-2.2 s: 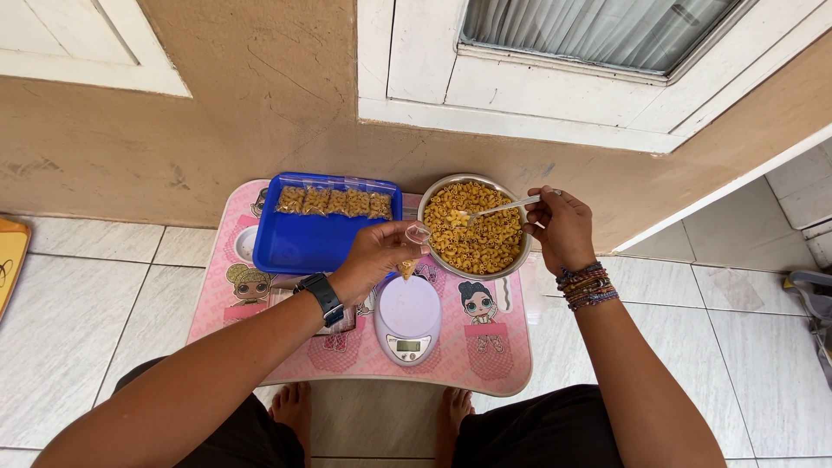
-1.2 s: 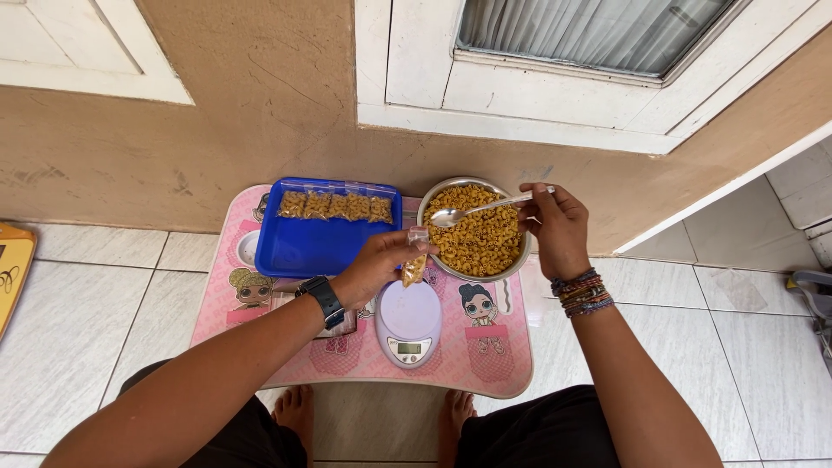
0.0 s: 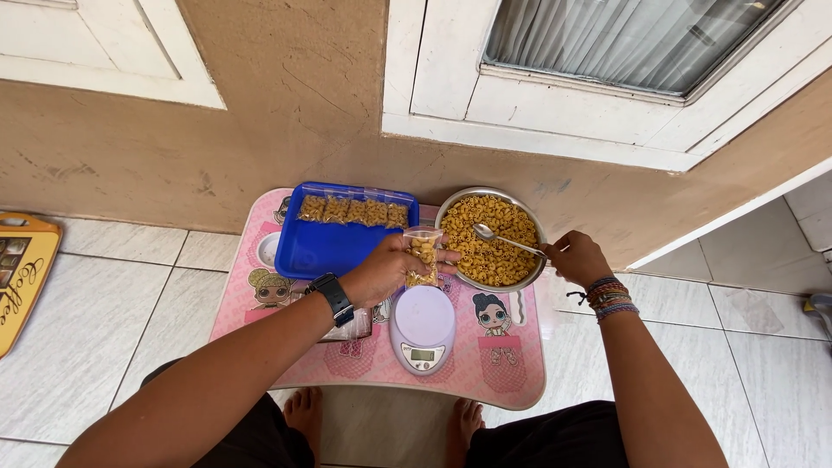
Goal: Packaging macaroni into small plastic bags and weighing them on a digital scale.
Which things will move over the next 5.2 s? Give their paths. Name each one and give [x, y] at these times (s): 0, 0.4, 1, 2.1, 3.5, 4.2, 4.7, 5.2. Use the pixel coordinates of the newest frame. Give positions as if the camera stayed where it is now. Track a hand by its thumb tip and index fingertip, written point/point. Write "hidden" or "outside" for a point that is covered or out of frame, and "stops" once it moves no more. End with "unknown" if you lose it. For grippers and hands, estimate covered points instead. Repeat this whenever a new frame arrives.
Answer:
small plastic bag of macaroni: [421, 259] [429, 267] [444, 273] [436, 298] [428, 316] stops
left hand: [424, 269]/[447, 239] [428, 282]/[452, 250] [447, 302]/[452, 287] [427, 245]/[415, 233] [414, 279]/[398, 251] [409, 293]/[397, 262] [397, 296]/[387, 276] [395, 288]/[389, 269]
right hand: [545, 249]/[558, 254] [486, 238]/[484, 224] [461, 269]/[464, 261] [449, 286]/[446, 279] [443, 297]/[436, 295] [448, 292]/[435, 282] [474, 263]/[467, 258] [493, 280]/[494, 274]

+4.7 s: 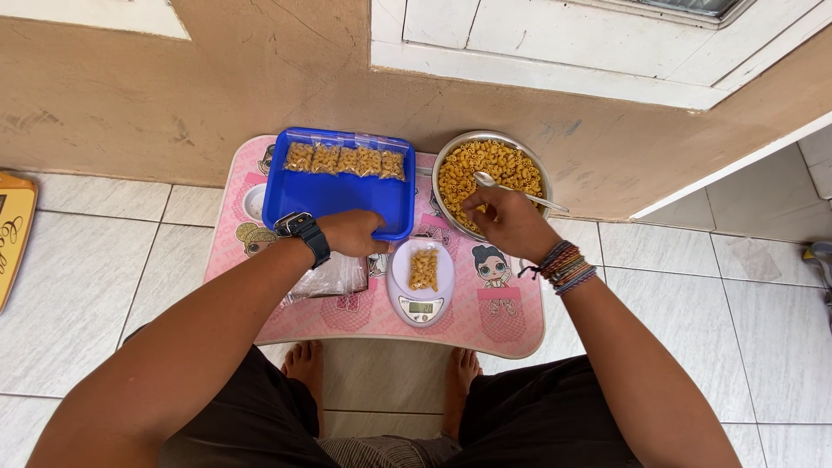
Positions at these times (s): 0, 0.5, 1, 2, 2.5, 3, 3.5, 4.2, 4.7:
small plastic bag of macaroni: [424, 265] [424, 265] [424, 265] [424, 265] [424, 265] [424, 265] [425, 266] [415, 227] [439, 229]
left hand: [390, 250]/[379, 229] [387, 241]/[381, 222] [385, 240]/[382, 223] [383, 242]/[381, 227] [385, 245]/[380, 233] [387, 246]/[380, 235] [391, 249]/[383, 238] [424, 257]/[427, 217] [449, 230]/[455, 217]
right hand: [472, 213]/[465, 208] [492, 231]/[492, 225] [489, 233]/[491, 226] [489, 237]/[490, 227] [450, 237]/[439, 222] [437, 248]/[419, 217] [434, 245]/[414, 216] [436, 230]/[419, 191] [467, 219]/[452, 178]

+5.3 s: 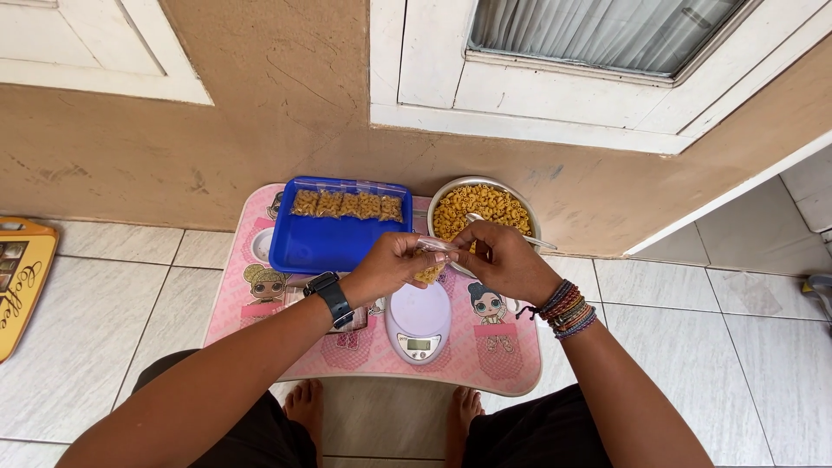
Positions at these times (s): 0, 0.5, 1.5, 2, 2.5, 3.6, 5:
small plastic bag of macaroni: [430, 263] [428, 265] [430, 266] [430, 269] [428, 272] [429, 277] [428, 286]
left hand: [437, 259]/[441, 246] [441, 266]/[445, 254] [439, 262]/[445, 248] [436, 264]/[442, 251] [437, 266]/[442, 251] [439, 271]/[445, 264] [438, 281]/[443, 278]
right hand: [459, 256]/[458, 248] [455, 250]/[456, 256] [459, 247]/[457, 252] [457, 254]/[455, 248] [456, 257]/[453, 254] [444, 261]/[445, 256] [430, 263]/[431, 262]

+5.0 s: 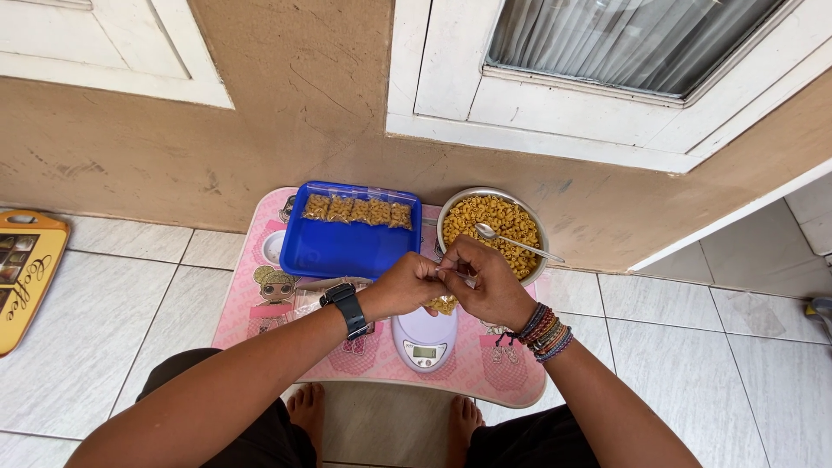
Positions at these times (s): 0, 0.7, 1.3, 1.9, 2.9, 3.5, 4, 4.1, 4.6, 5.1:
small plastic bag of macaroni: [442, 295] [438, 259] [345, 214] [323, 229] [329, 232] [332, 224] stops
empty clear plastic zip bag: hidden hidden hidden hidden hidden [335, 317] [337, 314] [336, 310] [406, 252] [455, 230]
left hand: [450, 290]/[455, 288] [441, 262]/[444, 246] [342, 210]/[346, 196] [320, 223]/[326, 218] [325, 242]/[327, 225] [353, 309]/[347, 280] [352, 304]/[347, 294] [352, 294]/[349, 290] [376, 240]/[386, 240] [427, 220]/[433, 214]
right hand: [445, 272]/[446, 271] [475, 252]/[478, 225] [502, 252]/[507, 216] [501, 254]/[503, 221] [497, 259]/[500, 223] [501, 257]/[501, 221] [500, 256]/[501, 220] [499, 257]/[501, 220] [484, 263]/[483, 231] [473, 245]/[473, 242]

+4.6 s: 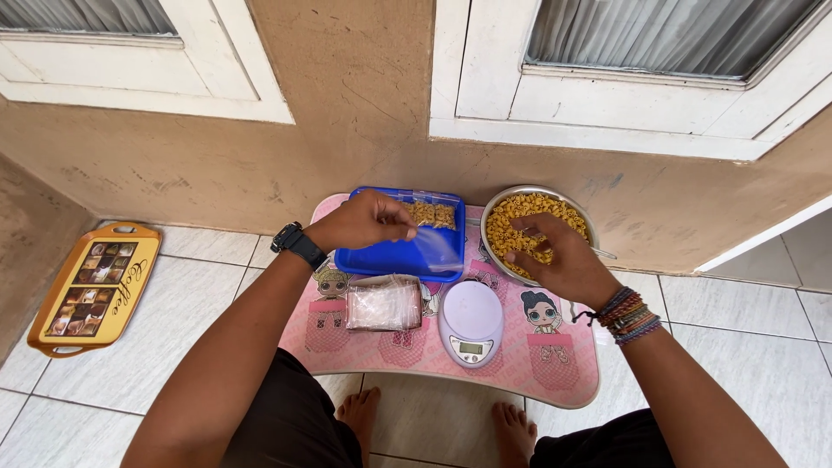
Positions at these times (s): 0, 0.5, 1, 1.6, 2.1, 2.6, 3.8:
metal spoon: [577, 243] [577, 243] [577, 243] [577, 243] [577, 243] [577, 243] [558, 238]
empty clear plastic zip bag: [434, 247] [482, 224] [497, 210] [504, 251] [483, 239] [480, 238] [472, 229]
left hand: [405, 236]/[416, 236] [455, 214]/[461, 209] [473, 210]/[454, 175] [495, 266]/[516, 222] [492, 262]/[497, 215] [488, 261]/[494, 217] [479, 247]/[477, 218]
right hand: [514, 257]/[514, 225] [502, 239]/[502, 236] [514, 230]/[513, 230] [500, 247]/[506, 258] [502, 233]/[503, 240] [501, 241]/[502, 231] [588, 262]/[598, 255]

